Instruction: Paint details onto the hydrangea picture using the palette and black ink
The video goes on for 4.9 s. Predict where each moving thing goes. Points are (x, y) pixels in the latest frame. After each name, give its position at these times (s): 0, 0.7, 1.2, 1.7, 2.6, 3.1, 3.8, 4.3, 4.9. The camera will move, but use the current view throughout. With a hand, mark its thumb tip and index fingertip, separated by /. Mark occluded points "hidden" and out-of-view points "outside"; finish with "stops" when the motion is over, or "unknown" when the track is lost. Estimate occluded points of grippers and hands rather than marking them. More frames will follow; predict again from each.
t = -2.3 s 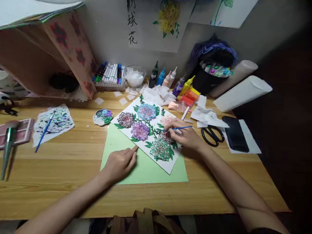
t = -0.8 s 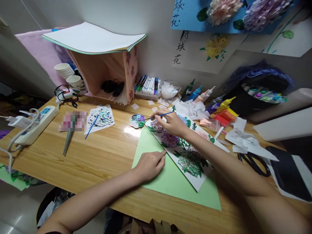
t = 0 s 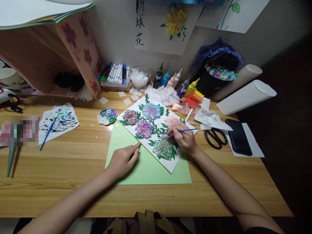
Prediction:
blue paintbrush: (181, 131) (180, 131) (186, 127) (122, 117) (130, 107) (187, 124) (177, 124) stops
right hand: (173, 130)/(169, 136) (174, 130)/(169, 135) (179, 126)/(172, 132) (117, 119)/(114, 121) (125, 109)/(123, 116) (182, 123)/(177, 130) (173, 124)/(171, 131) stops

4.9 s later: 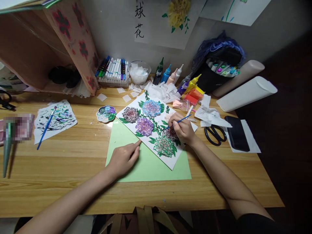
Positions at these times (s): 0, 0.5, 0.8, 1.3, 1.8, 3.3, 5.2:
blue paintbrush: (179, 122) (180, 122) (177, 125) (177, 126) (167, 113) (196, 89) (218, 120)
small flower-shaped paint palette: (106, 114) (106, 114) (106, 114) (106, 114) (106, 114) (104, 116) (99, 112)
left hand: (138, 148)/(142, 142) (138, 148)/(142, 142) (137, 149)/(142, 142) (138, 149)/(142, 142) (136, 149)/(141, 144) (108, 126)/(93, 107) (127, 138)/(131, 142)
right hand: (174, 121)/(171, 128) (173, 121)/(171, 128) (172, 124)/(170, 132) (171, 126)/(169, 132) (163, 113)/(155, 117) (191, 84)/(179, 88) (213, 115)/(209, 115)

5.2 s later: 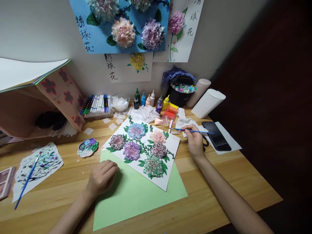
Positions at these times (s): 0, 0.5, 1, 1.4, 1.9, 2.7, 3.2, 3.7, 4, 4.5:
blue paintbrush: (191, 131) (169, 123) (202, 156) (194, 153) (193, 152) (202, 147) (189, 139) (187, 140) (189, 140) (190, 139)
hydrangea picture on white paper: (143, 149) (143, 149) (143, 149) (143, 149) (143, 149) (143, 149) (143, 149) (145, 148) (140, 155) (128, 161)
right hand: (185, 128)/(183, 128) (167, 123)/(164, 125) (195, 153)/(189, 155) (190, 151)/(186, 154) (187, 150)/(184, 154) (196, 144)/(191, 145) (185, 138)/(180, 137) (185, 139)/(179, 137) (186, 139)/(181, 137) (190, 138)/(185, 136)

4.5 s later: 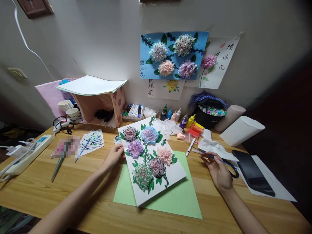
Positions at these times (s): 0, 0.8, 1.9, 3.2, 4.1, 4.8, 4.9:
blue paintbrush: (214, 159) (185, 145) (128, 135) (190, 169) (191, 168) (188, 175) (189, 176)
hydrangea picture on white paper: (149, 158) (158, 147) stops
small flower-shaped paint palette: (117, 140) (124, 139) (125, 140) (129, 147) stops
left hand: (129, 148)/(127, 149) (126, 134)/(127, 130) (123, 147)/(118, 133) (134, 157)/(131, 140) stops
right hand: (213, 157)/(208, 154) (179, 144)/(171, 142) (127, 135)/(126, 139) (187, 166)/(182, 170) (188, 165)/(183, 169) (183, 172)/(178, 175) (183, 172)/(178, 175)

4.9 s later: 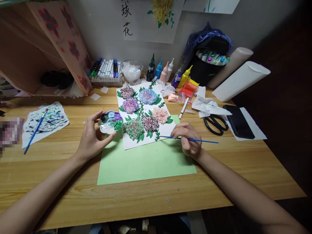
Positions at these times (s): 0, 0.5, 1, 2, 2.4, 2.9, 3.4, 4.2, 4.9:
blue paintbrush: (188, 140) (188, 137) (188, 138) (188, 138) (185, 135) (207, 119) (196, 113) (182, 106) (181, 106)
small flower-shaped paint palette: (111, 122) (111, 122) (110, 122) (111, 123) (110, 122) (110, 123) (101, 117) stops
left hand: (115, 133)/(104, 111) (115, 133)/(104, 111) (115, 134)/(105, 111) (115, 134)/(105, 111) (115, 134)/(104, 111) (113, 133)/(102, 111) (106, 124)/(92, 107) stops
right hand: (180, 137)/(173, 141) (181, 135)/(174, 140) (181, 136)/(174, 141) (182, 135)/(176, 141) (182, 133)/(175, 139) (203, 117)/(194, 121) (194, 111)/(188, 112) (178, 105)/(174, 107) (178, 104)/(174, 107)

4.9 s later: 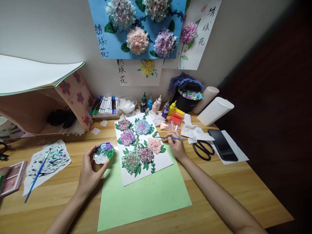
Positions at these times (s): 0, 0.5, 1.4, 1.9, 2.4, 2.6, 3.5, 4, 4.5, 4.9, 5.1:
blue paintbrush: (172, 138) (173, 138) (91, 137) (73, 149) (221, 144) (236, 155) (199, 145) (138, 158) (52, 186) (42, 193) (47, 178)
small flower-shaped paint palette: (103, 153) (104, 153) (88, 152) stops
crumpled white tissue: (196, 133) (196, 133) (196, 133) (196, 133) (196, 133) (196, 133) (188, 123) (119, 129) (46, 161) (36, 170) (28, 173)
left hand: (108, 161)/(96, 146) (108, 161)/(96, 146) (92, 159)/(78, 146) (34, 171)/(40, 165) (168, 128)/(168, 127) (192, 127)/(191, 121) (177, 123)/(180, 113) (102, 132)/(100, 123) (19, 176)/(24, 159) (27, 175)/(25, 165) (21, 179)/(20, 169)
right hand: (169, 137)/(166, 139) (170, 136)/(166, 139) (84, 137)/(83, 139) (70, 149)/(67, 149) (222, 146)/(212, 140) (242, 150)/(230, 144) (204, 152)/(199, 147) (145, 162)/(134, 160) (67, 186)/(35, 192) (45, 196)/(30, 194) (48, 177)/(45, 176)

